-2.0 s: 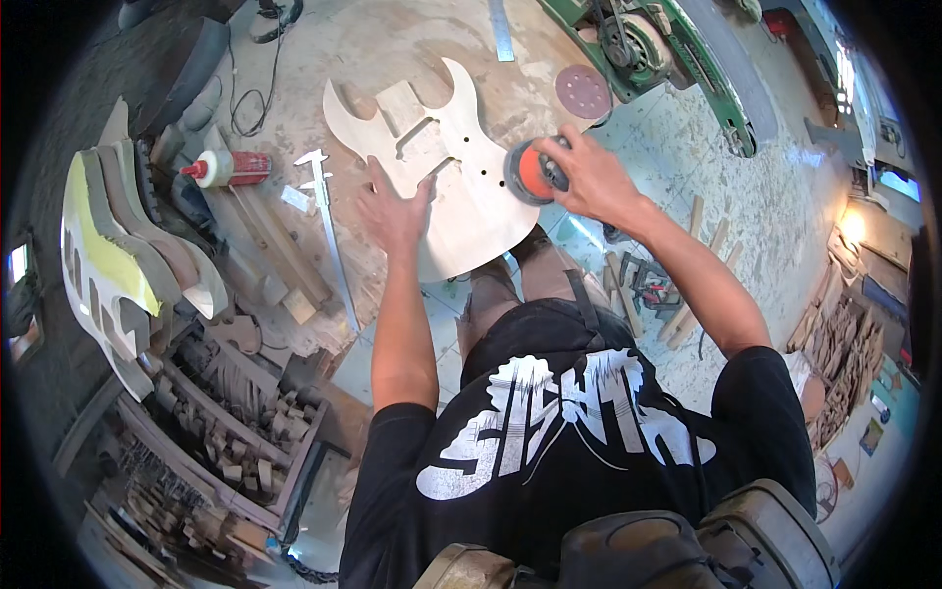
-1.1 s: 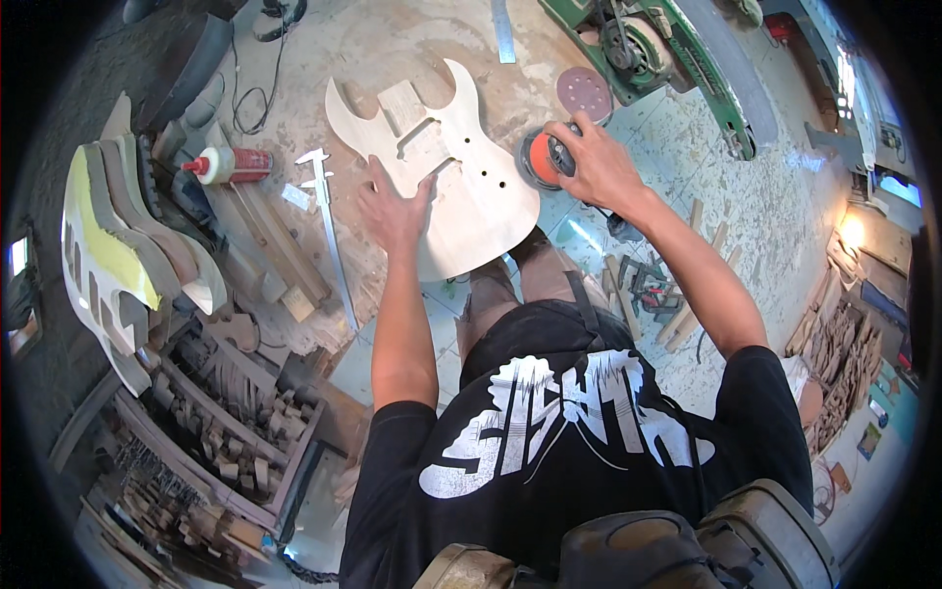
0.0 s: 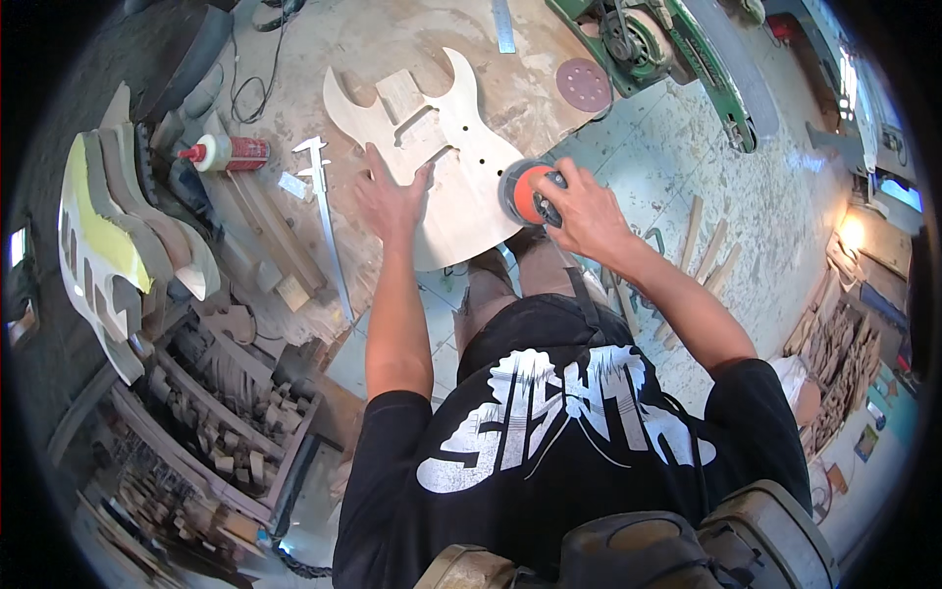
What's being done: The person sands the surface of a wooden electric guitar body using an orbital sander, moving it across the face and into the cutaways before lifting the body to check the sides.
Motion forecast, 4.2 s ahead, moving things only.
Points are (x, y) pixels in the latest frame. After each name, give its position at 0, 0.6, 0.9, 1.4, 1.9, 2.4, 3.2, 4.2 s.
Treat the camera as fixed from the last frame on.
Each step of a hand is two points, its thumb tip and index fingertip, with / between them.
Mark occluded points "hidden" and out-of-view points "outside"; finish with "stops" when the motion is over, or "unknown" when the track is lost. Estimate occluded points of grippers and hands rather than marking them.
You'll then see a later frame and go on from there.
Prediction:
pale wooden electric guitar body: (445, 166) (446, 165) (445, 161) (474, 161) (466, 167) (471, 125) (465, 173) (469, 178)
orange and black orbital sander: (533, 193) (536, 196) (617, 215) (658, 239) (654, 248) (648, 227) (614, 173) (566, 139)
left hand: (429, 168)/(365, 147) (430, 167)/(367, 145) (430, 166)/(368, 143) (444, 165)/(386, 140) (371, 172)/(368, 139) (405, 186)/(366, 158) (439, 251)/(400, 250) (407, 189)/(379, 185)
right hand: (561, 225)/(543, 187) (559, 218)/(536, 175) (624, 234)/(621, 193) (663, 258)/(684, 219) (661, 264)/(683, 225) (657, 244)/(677, 202) (622, 190)/(629, 148) (583, 153)/(571, 109)

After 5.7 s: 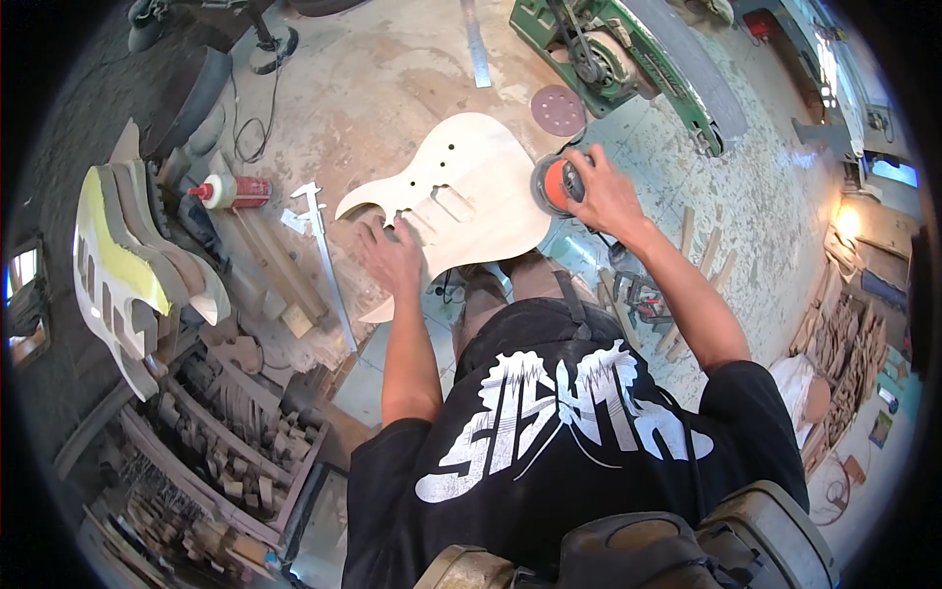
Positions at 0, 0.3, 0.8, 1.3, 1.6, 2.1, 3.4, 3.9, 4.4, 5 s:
orange and black orbital sander: (561, 183) (532, 211) (536, 216) (560, 179) (528, 155) (506, 130) (488, 125) (492, 129) (528, 159) (487, 126)
right hand: (570, 199)/(568, 157) (551, 230)/(539, 190) (554, 239)/(541, 197) (572, 193)/(569, 152) (543, 164)/(530, 126) (520, 129)/(503, 91) (508, 129)/(481, 92) (507, 134)/(489, 98) (546, 165)/(530, 127) (502, 127)/(478, 89)

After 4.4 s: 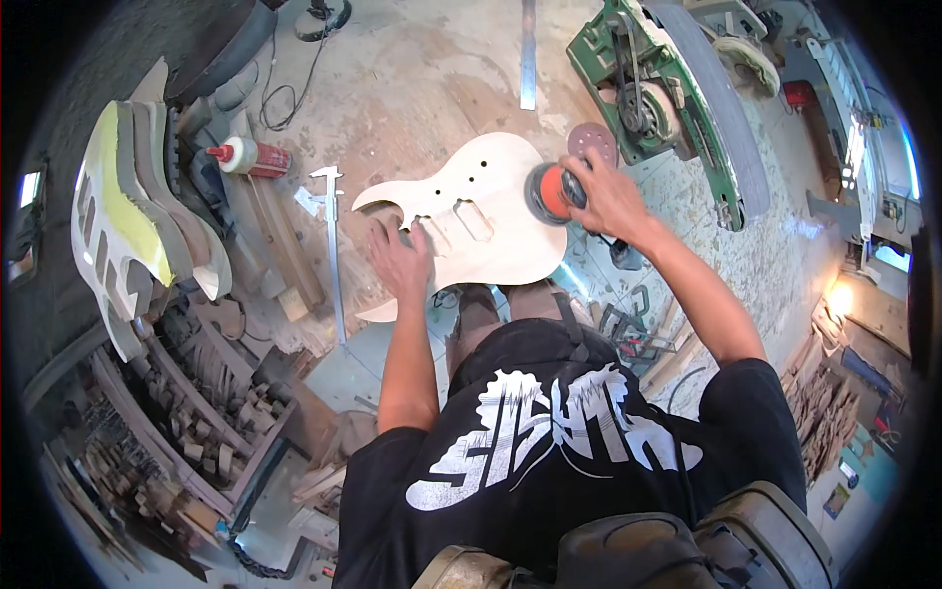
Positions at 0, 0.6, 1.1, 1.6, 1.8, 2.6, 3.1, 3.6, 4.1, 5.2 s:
orange and black orbital sander: (556, 191) (524, 150) (551, 149) (548, 132) (535, 136) (530, 120) (567, 114) (629, 243) (602, 262) (568, 247)
right hand: (573, 202)/(566, 161) (539, 155)/(524, 111) (565, 150)/(554, 110) (562, 136)/(548, 98) (551, 136)/(532, 98) (547, 128)/(524, 88) (580, 121)/(574, 82) (638, 257)/(657, 215) (610, 277)/(622, 238) (583, 265)/(579, 223)

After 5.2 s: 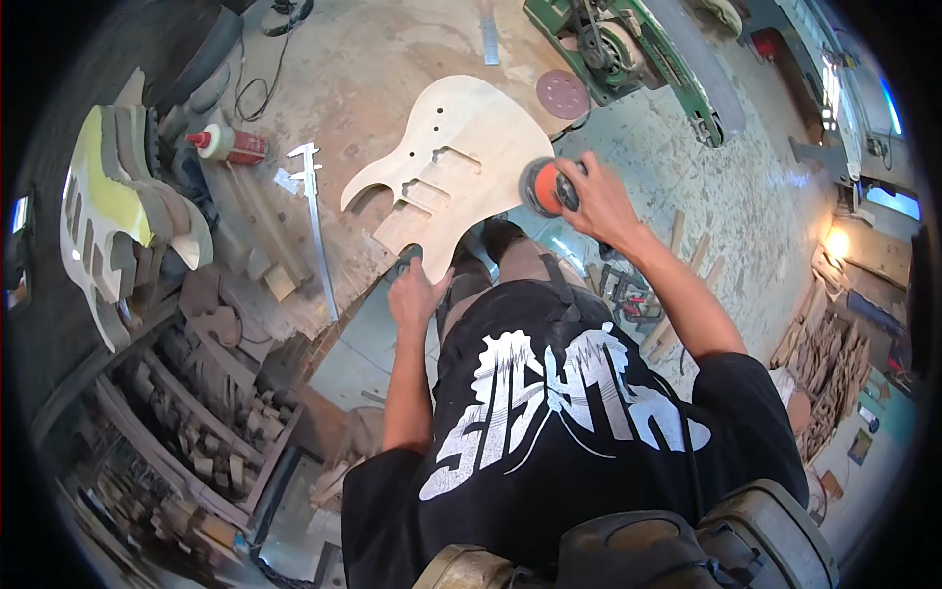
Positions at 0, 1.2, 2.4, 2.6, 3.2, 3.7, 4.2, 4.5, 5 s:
pale wooden electric guitar body: (455, 166) (463, 143) (457, 143) stops
orange and black orbital sander: (551, 187) (536, 141) (444, 216) (480, 168) (496, 173) (569, 136) (560, 153) (554, 156) (544, 142)
left hand: (452, 271)/(418, 270) (439, 275)/(427, 270) (429, 274)/(421, 269) (427, 275)/(419, 272) stops
right hand: (569, 204)/(557, 161) (544, 147)/(547, 104) (464, 233)/(433, 201) (492, 187)/(473, 144) (514, 193)/(497, 153) (577, 146)/(584, 104) (574, 170)/(569, 126) (567, 171)/(563, 131) (561, 155)/(555, 114)

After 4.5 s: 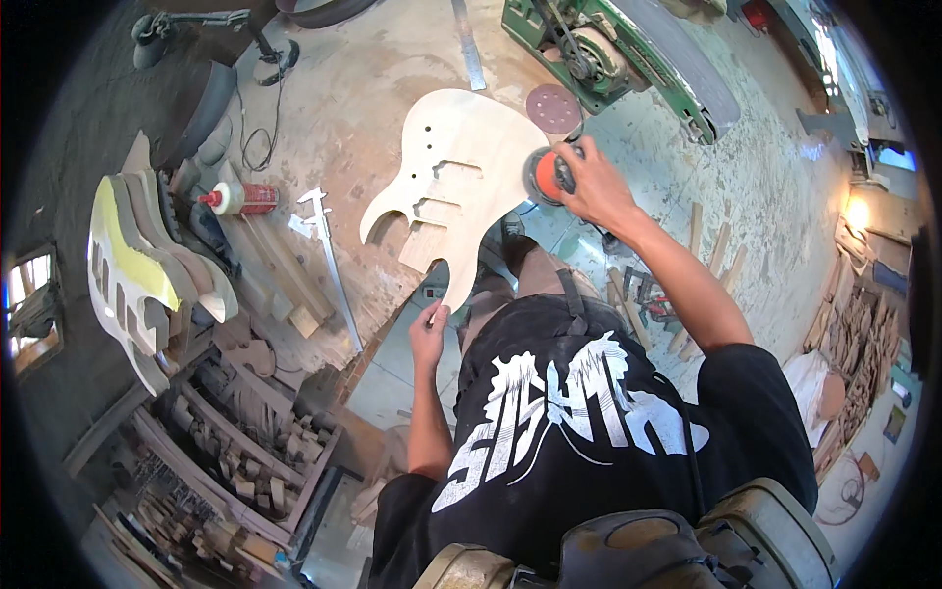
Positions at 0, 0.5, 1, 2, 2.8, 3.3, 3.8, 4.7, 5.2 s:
orange and black orbital sander: (551, 175) (539, 162) (534, 151) (527, 116) (507, 138) (560, 118) (529, 107) (478, 88) (456, 84)
right hand: (566, 188)/(557, 149) (558, 173)/(545, 133) (552, 160)/(545, 118) (531, 114)/(521, 79) (524, 137)/(500, 102) (571, 130)/(566, 85) (537, 108)/(529, 70) (492, 82)/(458, 53) (471, 78)/(436, 52)

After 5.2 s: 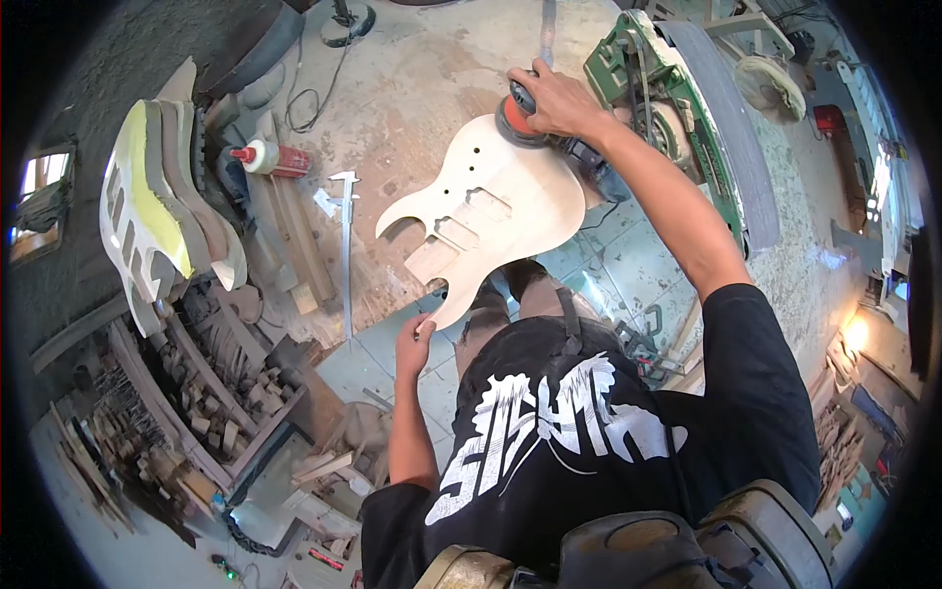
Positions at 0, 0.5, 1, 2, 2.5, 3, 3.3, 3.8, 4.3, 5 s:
orange and black orbital sander: (521, 115) (520, 111) (521, 121) (552, 152) (566, 170) (597, 193) (568, 218) (636, 254) (567, 304) (515, 268)
left hand: (431, 322)/(428, 316) (431, 323)/(426, 315) (431, 322)/(428, 316) (430, 319)/(426, 312) (429, 316)/(426, 309) (429, 312)/(427, 307) (428, 311)/(425, 306) (437, 308)/(435, 305) (479, 297)/(472, 299) (431, 245)/(410, 221)
right hand: (538, 114)/(512, 75) (532, 111)/(506, 75) (540, 122)/(511, 84) (574, 153)/(550, 114) (584, 180)/(566, 138) (605, 208)/(598, 170) (582, 231)/(574, 191) (636, 269)/(648, 230) (577, 319)/(583, 283) (538, 288)/(517, 249)

